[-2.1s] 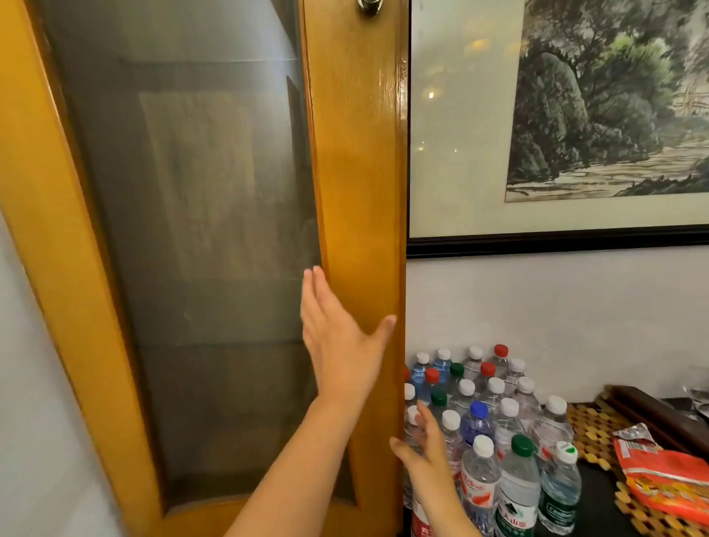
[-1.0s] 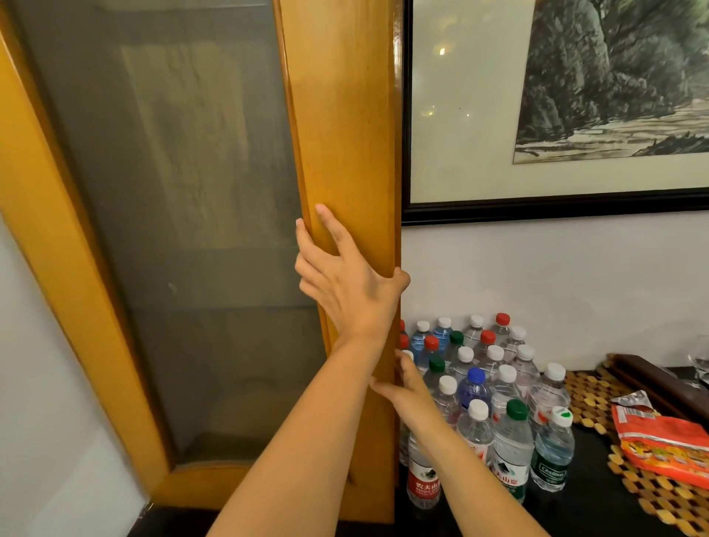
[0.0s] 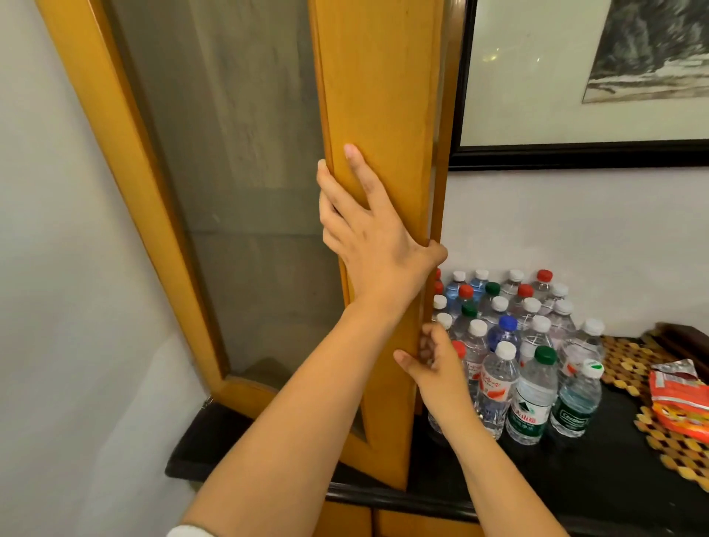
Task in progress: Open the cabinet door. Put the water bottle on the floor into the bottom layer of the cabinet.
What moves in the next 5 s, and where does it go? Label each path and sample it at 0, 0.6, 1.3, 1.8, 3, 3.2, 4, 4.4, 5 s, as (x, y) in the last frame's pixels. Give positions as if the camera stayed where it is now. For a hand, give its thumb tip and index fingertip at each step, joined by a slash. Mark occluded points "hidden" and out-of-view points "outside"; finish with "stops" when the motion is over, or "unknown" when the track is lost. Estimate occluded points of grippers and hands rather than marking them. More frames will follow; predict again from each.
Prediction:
wooden cabinet door with glass pane: (260, 199) (211, 239) (111, 319) (25, 305) (32, 336) (140, 376) stops
left hand: (443, 238)/(349, 150) (345, 350)/(180, 176) outside outside outside outside outside outside outside
right hand: (391, 348)/(407, 329) (282, 488)/(321, 480) outside outside outside outside outside outside outside

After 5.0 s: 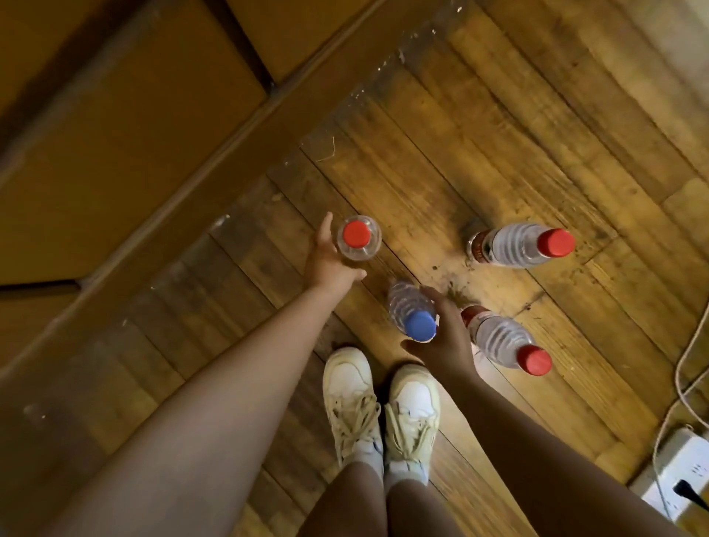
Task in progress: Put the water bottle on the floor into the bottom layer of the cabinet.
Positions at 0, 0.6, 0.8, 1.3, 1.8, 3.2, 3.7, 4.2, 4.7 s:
red-capped water bottle: (359, 237) (353, 241) (341, 276) hidden hidden hidden hidden hidden hidden
blue-capped water bottle: (411, 310) (422, 307) (440, 324) hidden hidden hidden hidden hidden hidden
left hand: (367, 273)/(330, 215) (373, 264)/(351, 229) (365, 296)/(342, 257) unknown
right hand: (401, 345)/(417, 290) (403, 331)/(412, 302) (414, 349)/(421, 313) unknown

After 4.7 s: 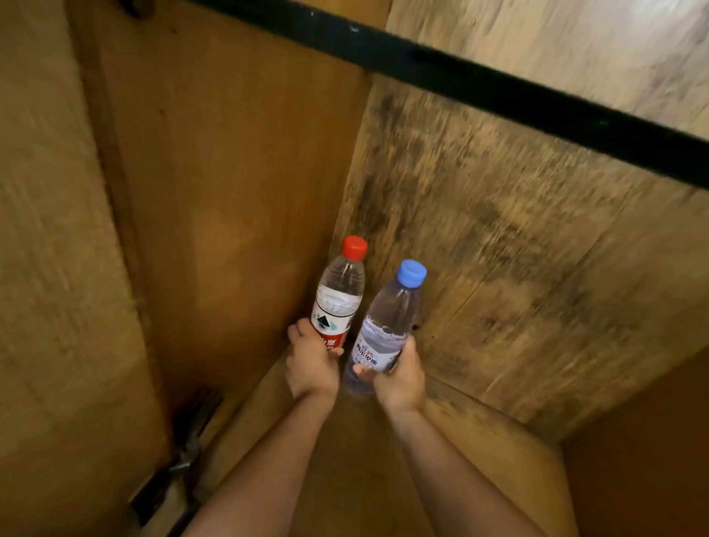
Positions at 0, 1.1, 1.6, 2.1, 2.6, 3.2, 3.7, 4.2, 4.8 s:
red-capped water bottle: (338, 297) (342, 281) (337, 290) (327, 281) stops
blue-capped water bottle: (384, 328) (377, 299) (378, 300) (366, 296) stops
left hand: (335, 348)/(312, 328) (334, 325)/(309, 305) (345, 340)/(302, 322) outside/(366, 536) unknown
right hand: (352, 367)/(382, 336) (348, 334)/(382, 317) (342, 345)/(386, 323) outside unknown

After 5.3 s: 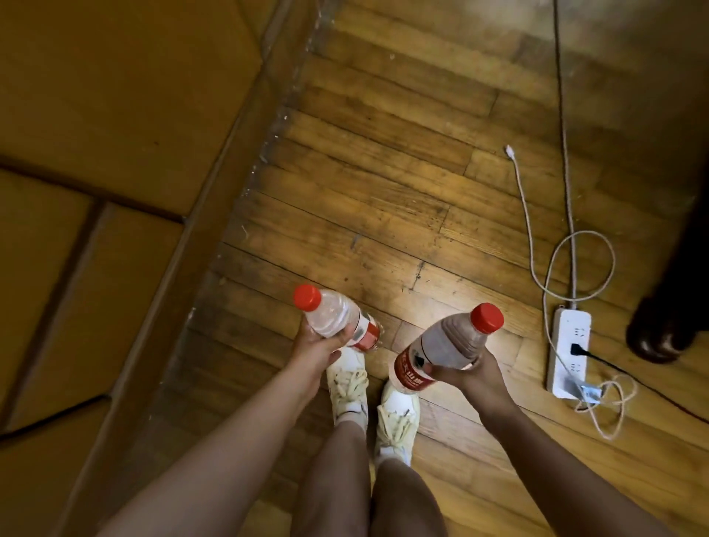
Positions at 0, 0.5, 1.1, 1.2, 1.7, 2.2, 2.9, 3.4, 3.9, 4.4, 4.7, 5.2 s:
red-capped water bottle: (338, 318) outside hidden hidden hidden hidden hidden hidden hidden hidden hidden hidden
left hand: (356, 328)/(335, 305) outside/(73, 517) unknown
right hand: (422, 370)/(437, 336) outside unknown

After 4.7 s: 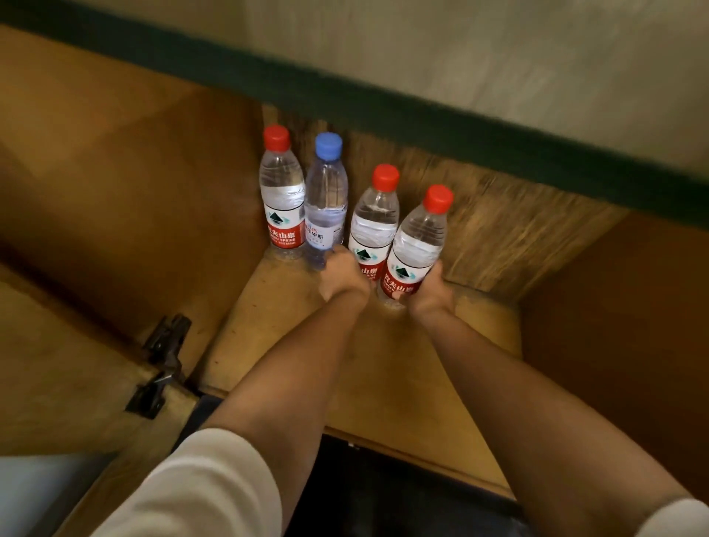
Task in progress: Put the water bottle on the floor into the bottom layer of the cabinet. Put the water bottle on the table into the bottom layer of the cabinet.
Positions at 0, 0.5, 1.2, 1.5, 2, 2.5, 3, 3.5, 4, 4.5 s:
red-capped water bottle: (373, 227) (368, 214) stops
red-capped water bottle: (417, 246) (412, 228) stops
red-capped water bottle: outside outside outside outside outside outside outside outside outside (484, 524)
left hand: (371, 279)/(341, 254) (370, 277)/(367, 253) (376, 274)/(378, 257) (374, 323)/(384, 304) (428, 505)/(455, 499) outside outside/(681, 519) outside/(670, 528) outside outside/(487, 479)
right hand: (386, 283)/(424, 261) (385, 265)/(417, 249) (387, 285)/(414, 247) (402, 324)/(405, 305) (480, 516)/(475, 514) outside outside outside outside outside/(598, 536)

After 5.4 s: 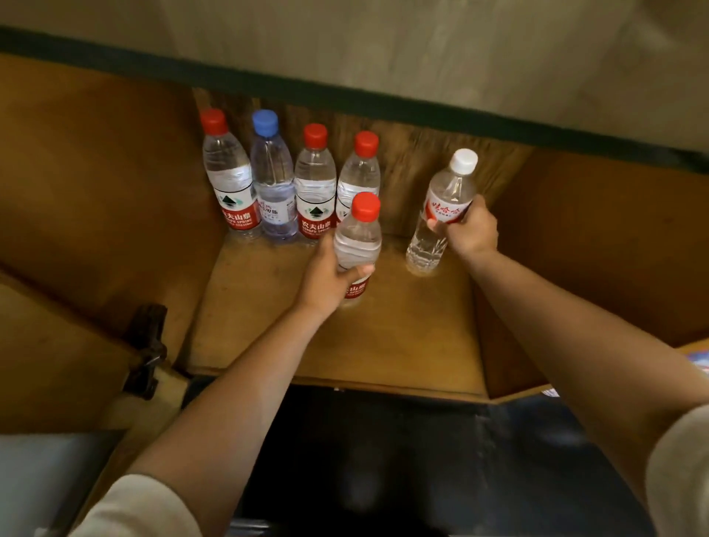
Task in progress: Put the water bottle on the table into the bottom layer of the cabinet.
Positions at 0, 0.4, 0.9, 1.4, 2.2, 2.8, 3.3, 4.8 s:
red-capped water bottle: (357, 246) (394, 225) (394, 223) (400, 202) (400, 195) (400, 196) (400, 208) (400, 208)
white-capped water bottle with red and white label: (442, 213) (459, 215) (449, 218) (441, 211) (441, 200) (442, 201) (448, 202) hidden
left hand: (369, 267)/(343, 230) (409, 244)/(382, 213) (384, 252)/(382, 257) (394, 226)/(385, 231) (397, 225)/(393, 229) (395, 227)/(396, 233) (406, 307)/(416, 301) (631, 375)/(570, 355)
right hand: (427, 220)/(456, 201) (448, 227)/(476, 204) (442, 235)/(460, 205) (431, 223)/(451, 196) (427, 212)/(453, 193) (429, 216)/(453, 190) (443, 329)/(444, 303) (671, 424)/outside

